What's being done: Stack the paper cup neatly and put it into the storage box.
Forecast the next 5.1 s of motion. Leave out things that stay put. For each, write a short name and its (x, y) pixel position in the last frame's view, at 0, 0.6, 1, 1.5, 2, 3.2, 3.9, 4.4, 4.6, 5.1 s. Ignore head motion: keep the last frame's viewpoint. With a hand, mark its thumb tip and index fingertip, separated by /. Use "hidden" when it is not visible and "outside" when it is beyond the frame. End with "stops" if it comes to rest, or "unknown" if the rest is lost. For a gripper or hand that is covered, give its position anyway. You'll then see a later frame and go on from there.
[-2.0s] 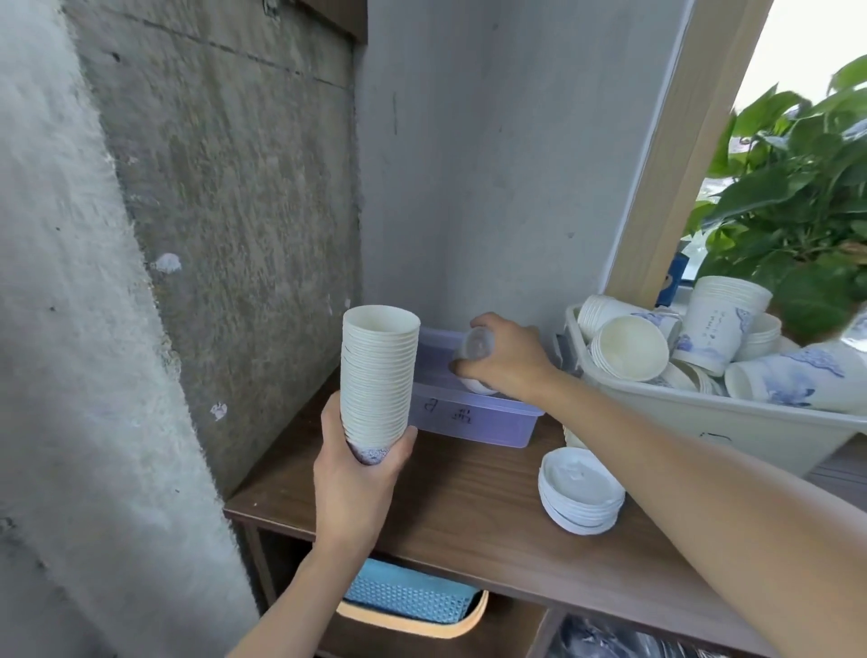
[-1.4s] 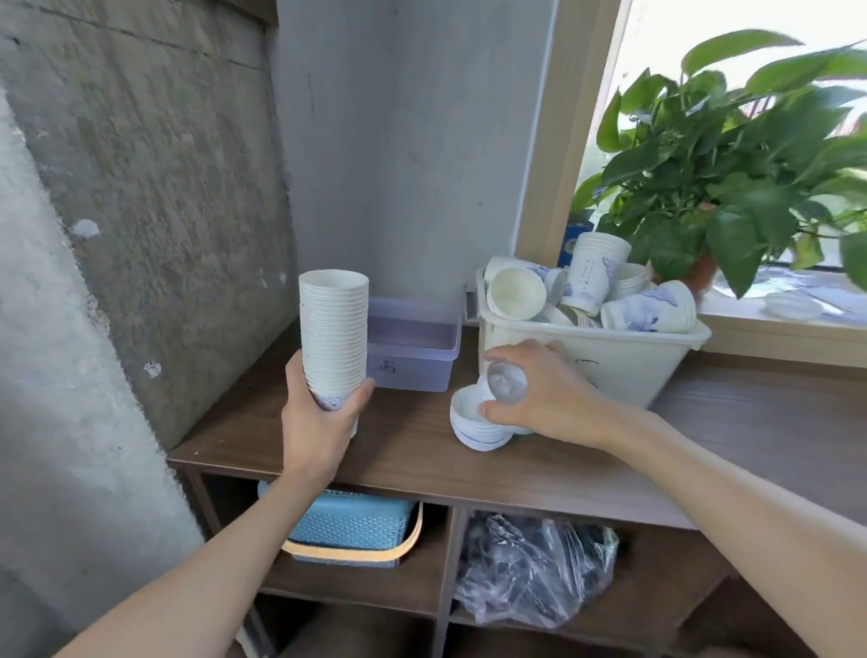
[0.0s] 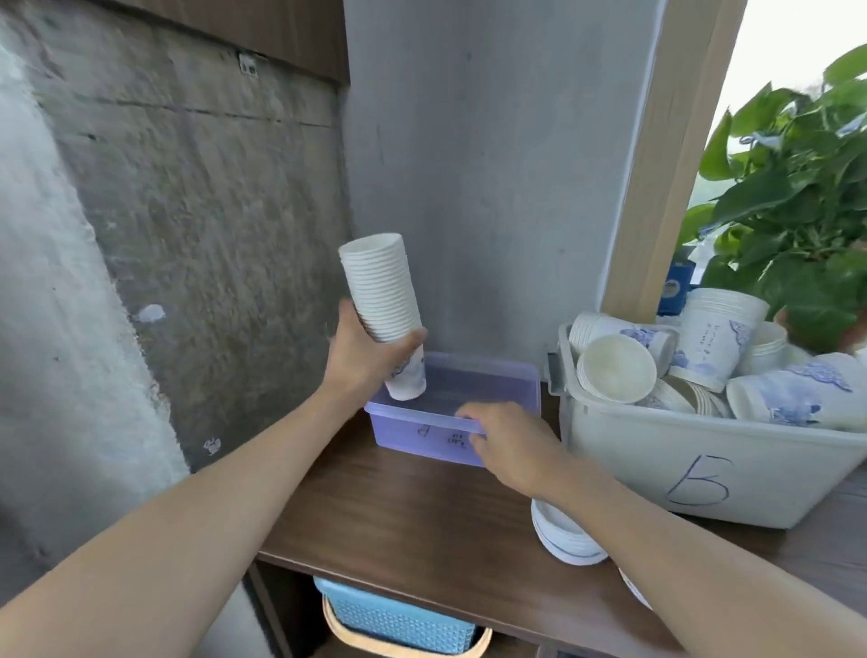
tall stack of white paper cups: (386, 315) (414, 341) stops
stack of blue-patterned paper cups: (616, 369) (616, 369) (616, 369) (616, 369) (615, 370) (638, 334) (605, 349) (580, 368) (598, 378) (667, 414)
short stack of paper cups with lettering: (715, 336) (715, 336) (715, 336) (715, 336) (715, 336) (712, 337) (689, 281) hidden hidden hidden
short stack of blue-flowered paper cups: (799, 395) (799, 395) (799, 395) (799, 395) (799, 395) (799, 395) (799, 395) (799, 395) (799, 395) (781, 374)
left hand: (423, 334)/(374, 302) (433, 348)/(397, 314) (426, 356)/(393, 332) (413, 338)/(390, 327) (592, 395)/(594, 348) (666, 370)/(643, 302) (628, 385)/(622, 317) (608, 418)/(590, 344) (631, 431)/(601, 342) (697, 465)/(674, 338)
right hand: (477, 427)/(456, 419) (471, 420)/(466, 422) (470, 420)/(462, 411) (482, 397)/(467, 375) (605, 404)/(609, 358) (731, 324)/(739, 275) (719, 283)/(738, 284) (642, 329)/(639, 304) (649, 342)/(637, 317) (799, 380)/(829, 340)

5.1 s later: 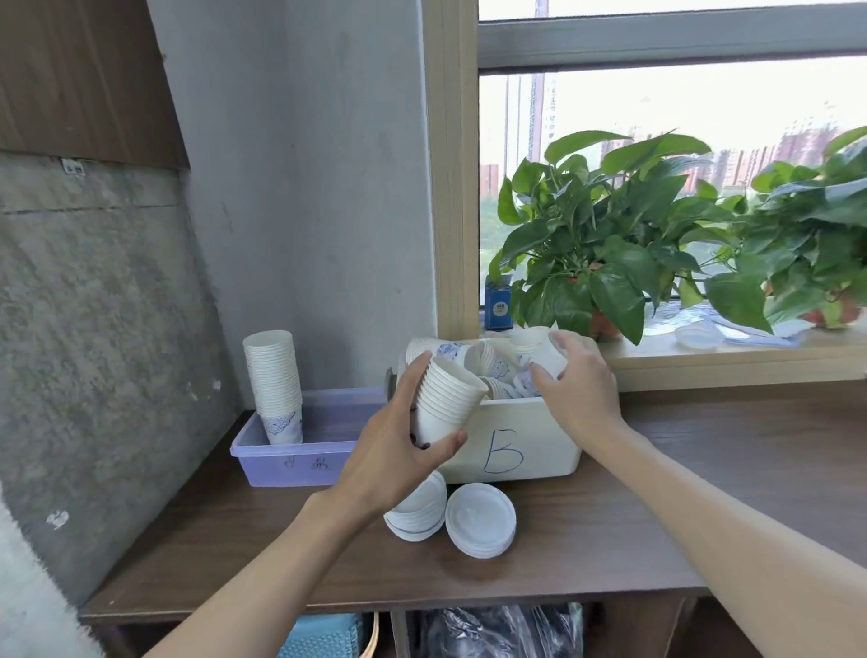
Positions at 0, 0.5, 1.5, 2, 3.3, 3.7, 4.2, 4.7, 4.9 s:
stack of blue-patterned paper cups: (443, 403) (454, 409) (397, 408) (382, 407) (373, 400) (359, 382) (355, 404) (376, 395) (381, 396)
short stack of blue-flowered paper cups: (545, 362) (544, 362) (408, 373) hidden hidden hidden hidden hidden hidden
short stack of blue-patterned paper cups: (440, 353) (440, 353) (440, 353) (436, 358) (409, 317) (383, 335) hidden hidden hidden
left hand: (463, 435)/(434, 349) (471, 439)/(445, 360) (419, 449)/(386, 364) (402, 441)/(370, 356) (391, 430)/(363, 348) (385, 424)/(341, 336) (374, 445)/(346, 369) (389, 437)/(366, 367) (392, 436)/(370, 367)
right hand: (532, 364)/(549, 334) (571, 372)/(558, 357) (420, 369)/(422, 352) (428, 366)/(440, 341) (383, 348)/(417, 277) (351, 353)/(375, 305) (415, 357)/(420, 332) (464, 380)/(466, 368) (462, 390)/(474, 395)

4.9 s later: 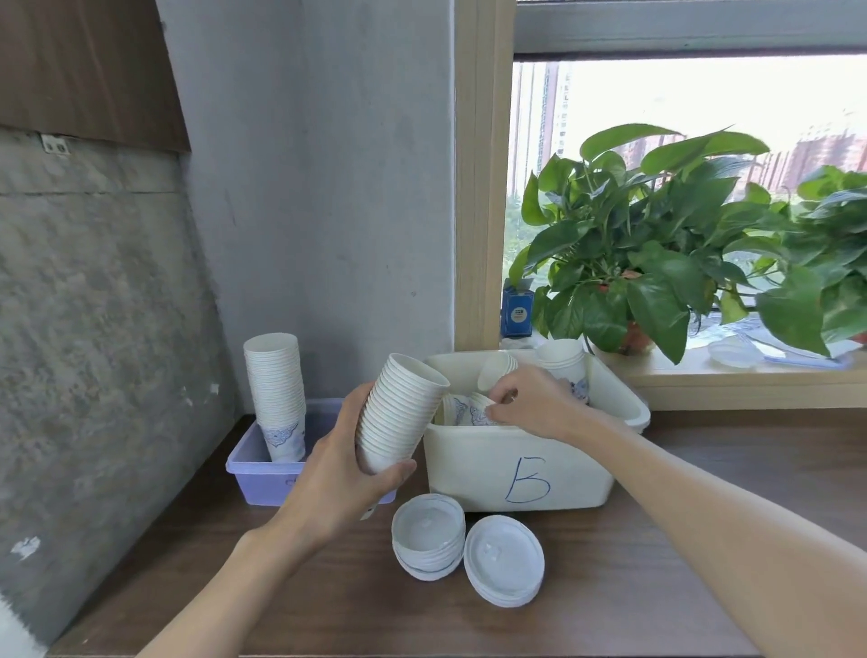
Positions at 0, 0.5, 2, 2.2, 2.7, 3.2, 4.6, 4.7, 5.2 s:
stack of blue-patterned paper cups: (397, 418) (386, 422) (263, 394) (271, 421) (256, 428) (244, 424) (258, 425) stops
blue-patterned paper cup: (484, 408) (442, 334) hidden hidden hidden hidden hidden hidden hidden
stack of white and blue paper cups: hidden (519, 413) (519, 413) (519, 413) (519, 413) (519, 413) (493, 380) (480, 371) (456, 350)
left hand: (408, 464)/(385, 384) (402, 471)/(376, 385) (285, 427)/(242, 387) (296, 443)/(248, 391) (280, 443)/(235, 403) (260, 442)/(232, 417) (512, 404)/(488, 331) (504, 387)/(476, 330) (483, 362)/(444, 323)
right hand: (485, 409)/(497, 415) (465, 313)/(460, 313) (326, 466)/(316, 473) (322, 465)/(312, 472) (311, 467)/(303, 475) (320, 457)/(309, 456) (517, 364)/(513, 364) (508, 353)/(506, 355) (510, 385)/(493, 361)

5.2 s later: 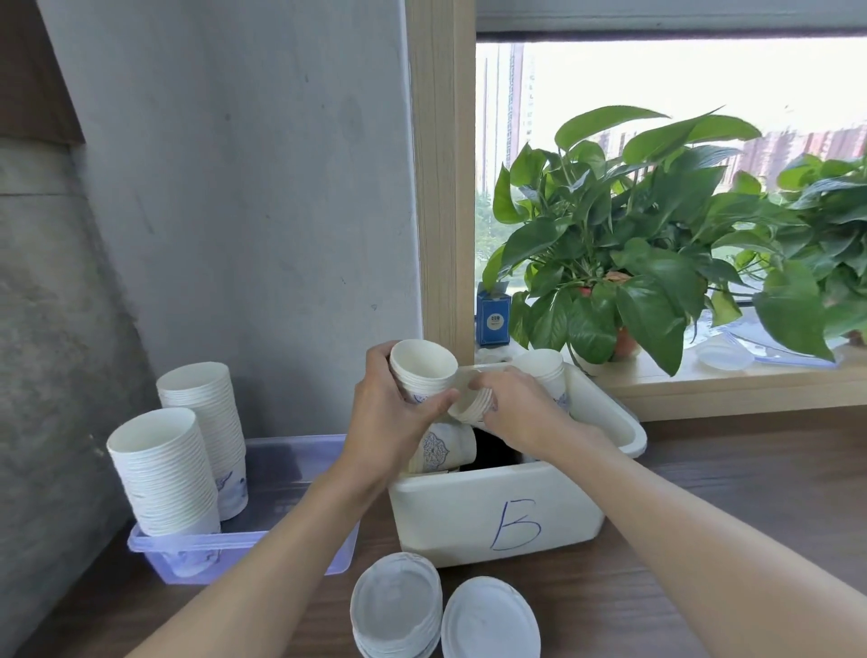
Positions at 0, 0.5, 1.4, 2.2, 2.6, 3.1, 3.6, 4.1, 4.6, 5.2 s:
stack of white and blue paper cups: (423, 374) (428, 375) (442, 388) (455, 384) (456, 387) (456, 389) (455, 375) (387, 344) (379, 358) (410, 362)
few nested blue-patterned paper cups: (473, 403) (491, 342) (463, 351) hidden hidden hidden hidden hidden hidden hidden
few nested blue-flowered paper cups: (540, 373) hidden hidden (535, 373) (523, 352) (502, 341) hidden hidden hidden hidden
few nested white and blue paper cups: (440, 448) (440, 448) (440, 448) (440, 448) (440, 448) (440, 448) (440, 448) (428, 447) (441, 437) (479, 294)
left hand: (455, 390)/(407, 344) (452, 400)/(422, 347) (466, 411)/(442, 356) (467, 419)/(452, 341) (470, 420)/(455, 342) (473, 421)/(452, 336) (463, 413)/(450, 331) (411, 384)/(373, 299) (399, 397)/(367, 310) (415, 399)/(406, 306)
right hand: (489, 410)/(468, 382) (495, 355)/(509, 354) (470, 358)/(480, 344) (528, 385)/(525, 352) (539, 358)/(537, 362) (516, 350)/(516, 356) (490, 361)/(480, 347) (412, 441)/(403, 395) (423, 448)/(409, 389) (472, 271)/(499, 264)

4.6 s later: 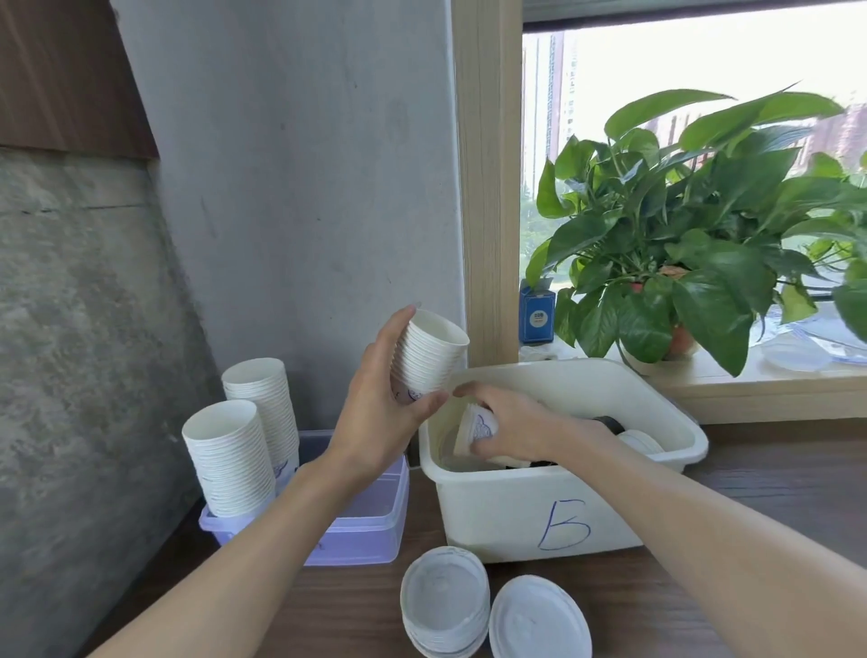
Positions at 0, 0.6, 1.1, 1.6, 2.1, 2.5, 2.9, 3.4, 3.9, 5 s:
stack of white and blue paper cups: (427, 355) (458, 360) (511, 352) (528, 384) (536, 386) (537, 387) (541, 389) (542, 379) (517, 350) (341, 431)
few nested white and blue paper cups: (485, 434) (529, 290) (524, 320) hidden hidden hidden hidden hidden hidden hidden
blue-flowered paper cup: hidden (632, 451) (632, 451) (632, 451) (633, 448) (628, 425) (648, 326) (570, 350) hidden hidden
left hand: (446, 394)/(415, 309) (462, 396)/(453, 304) (523, 400)/(491, 294) (528, 428)/(522, 327) (531, 431)/(525, 333) (531, 433)/(527, 333) (532, 435)/(531, 338) (538, 434)/(524, 333) (523, 406)/(486, 289) (372, 441)/(321, 404)
right hand: (468, 445)/(453, 386) (520, 268)/(549, 261) (520, 304)/(519, 299) (606, 386)/(612, 356) (618, 428)/(622, 400) (622, 390)/(623, 379) (643, 301)/(643, 287) (564, 332)/(560, 319) (523, 315)/(523, 286) (393, 461)/(411, 400)

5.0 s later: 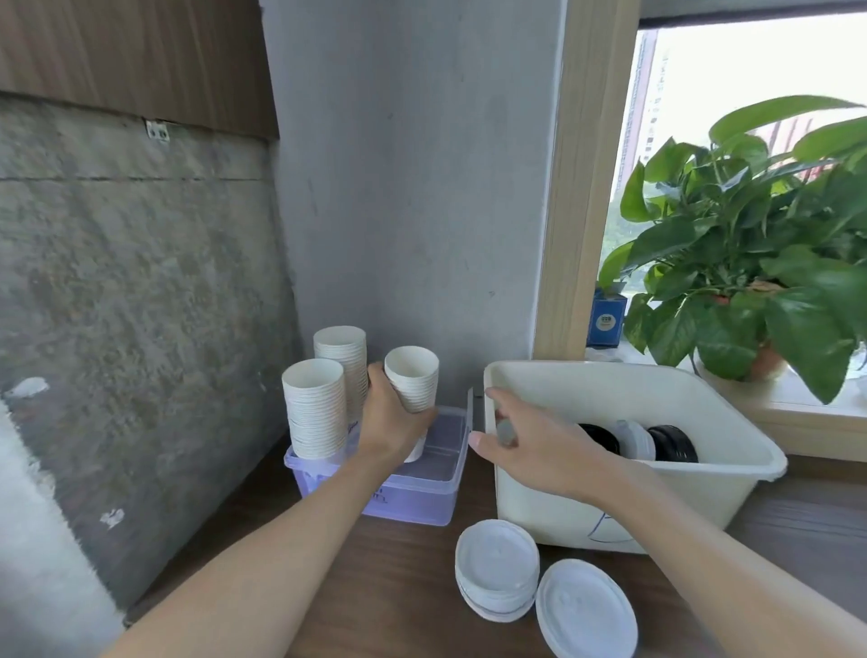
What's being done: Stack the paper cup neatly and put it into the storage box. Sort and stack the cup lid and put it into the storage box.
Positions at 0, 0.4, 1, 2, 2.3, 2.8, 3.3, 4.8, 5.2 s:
taller stack of white cup lids: (497, 568) (497, 568) (497, 568) (497, 568) (497, 568) (497, 568) (492, 582) (443, 567) (450, 597)
stack of white and blue paper cups: (412, 400) (404, 409) (405, 410) (394, 405) stops
left hand: (438, 414)/(395, 374) (420, 407)/(405, 361) (401, 426)/(407, 371) (535, 460)/(526, 460) (521, 466)/(516, 469) (500, 590)/(488, 550) (518, 643)/(492, 580) (442, 584)/(450, 550) (450, 596)/(446, 553)
right hand: (465, 431)/(483, 380) (467, 436)/(481, 385) (468, 436)/(481, 386) (639, 475)/(646, 486) (636, 488)/(643, 498) (609, 530)/(601, 526) (562, 641)/(561, 599) (442, 657)/(478, 534) (443, 573)/(451, 554)

